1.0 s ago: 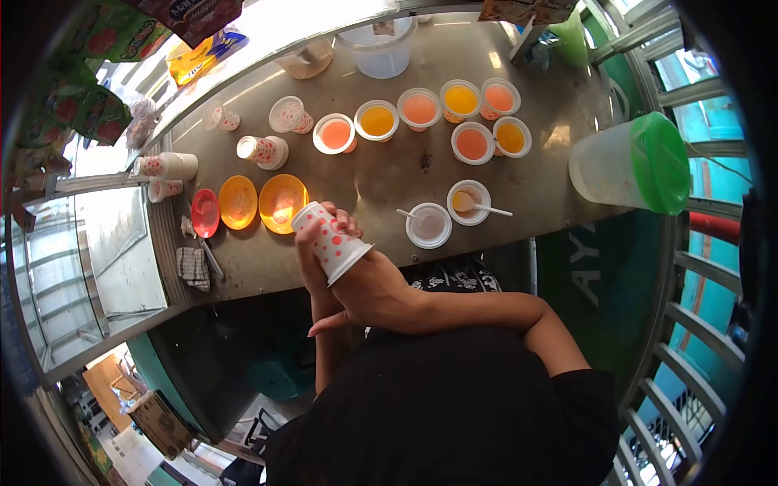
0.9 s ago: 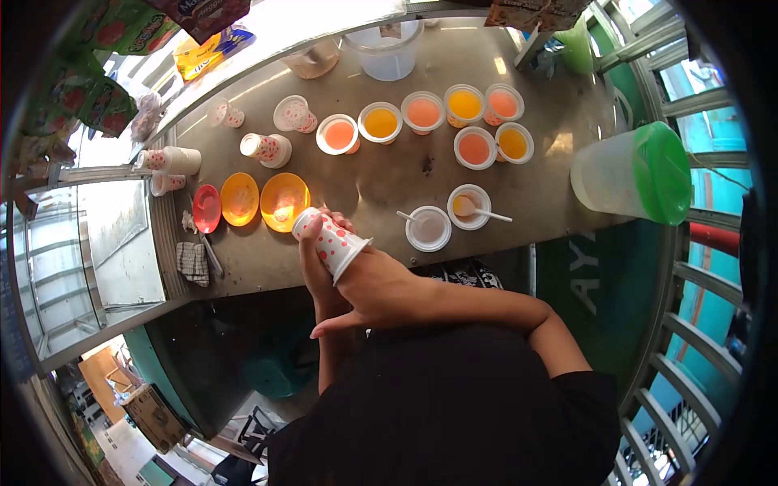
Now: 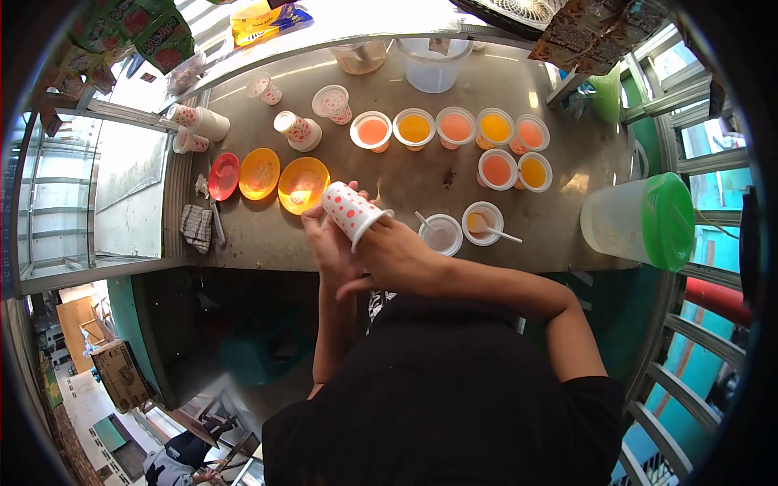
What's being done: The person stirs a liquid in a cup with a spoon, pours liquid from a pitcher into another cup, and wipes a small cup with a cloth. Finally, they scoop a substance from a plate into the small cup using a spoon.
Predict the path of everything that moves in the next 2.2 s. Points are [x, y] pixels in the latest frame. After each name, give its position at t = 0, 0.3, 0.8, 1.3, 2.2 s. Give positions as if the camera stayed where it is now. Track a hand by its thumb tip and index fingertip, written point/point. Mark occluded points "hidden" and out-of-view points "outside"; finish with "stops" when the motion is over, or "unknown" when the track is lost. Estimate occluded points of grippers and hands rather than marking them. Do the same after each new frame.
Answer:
white plastic cup with red polka dots: [353, 213] [330, 238] [352, 228] [371, 227] [365, 188]
left hand: [317, 199]/[351, 182] [303, 222]/[321, 187] [342, 204]/[346, 194] [339, 208]/[363, 208] [342, 220]/[351, 238]
right hand: [341, 300]/[350, 229] [345, 252]/[340, 265] [343, 316]/[346, 242] [346, 298]/[362, 253] [373, 253]/[385, 255]

